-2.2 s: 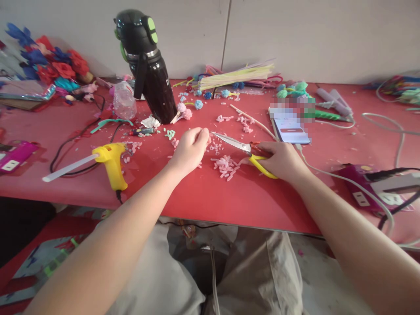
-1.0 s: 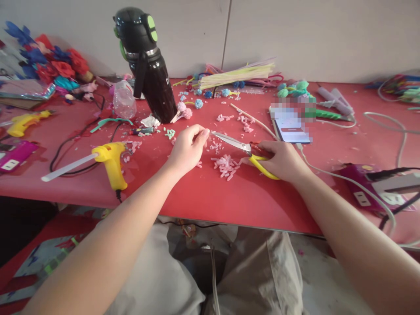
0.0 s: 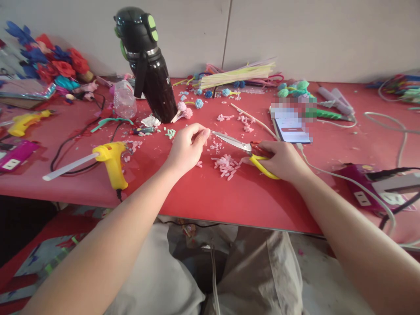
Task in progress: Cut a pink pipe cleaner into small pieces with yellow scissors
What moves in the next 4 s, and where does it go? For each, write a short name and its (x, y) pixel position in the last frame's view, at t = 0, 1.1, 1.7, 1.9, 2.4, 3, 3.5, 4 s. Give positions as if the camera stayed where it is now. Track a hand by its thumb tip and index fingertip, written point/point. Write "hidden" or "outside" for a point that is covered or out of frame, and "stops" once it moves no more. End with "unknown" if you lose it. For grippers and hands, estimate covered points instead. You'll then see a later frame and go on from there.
small pink pipe cleaner piece: (211, 132) (209, 135) (211, 135) (211, 135) (220, 150) hidden hidden hidden
left hand: (212, 129)/(206, 142) (206, 135)/(205, 141) (207, 136)/(206, 141) (208, 135)/(207, 140) (217, 150)/(219, 153) (199, 162)/(196, 163) (199, 154)/(199, 154) (202, 158)/(203, 159)

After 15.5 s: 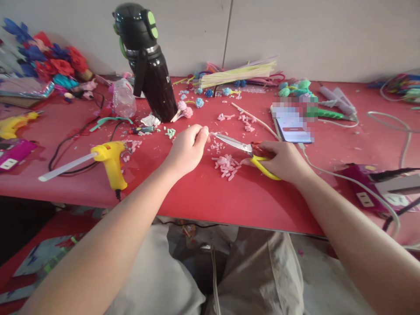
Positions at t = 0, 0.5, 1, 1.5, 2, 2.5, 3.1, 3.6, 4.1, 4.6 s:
small pink pipe cleaner piece: (210, 133) (210, 131) (210, 132) (209, 132) (209, 133) (210, 133) (209, 133) (209, 131) (210, 133) (220, 155)
left hand: (206, 128)/(203, 144) (207, 128)/(203, 144) (207, 128)/(202, 145) (206, 127)/(203, 144) (206, 127)/(203, 144) (206, 128)/(202, 145) (205, 127)/(203, 144) (206, 127)/(203, 144) (206, 127)/(203, 143) (219, 153)/(216, 164)

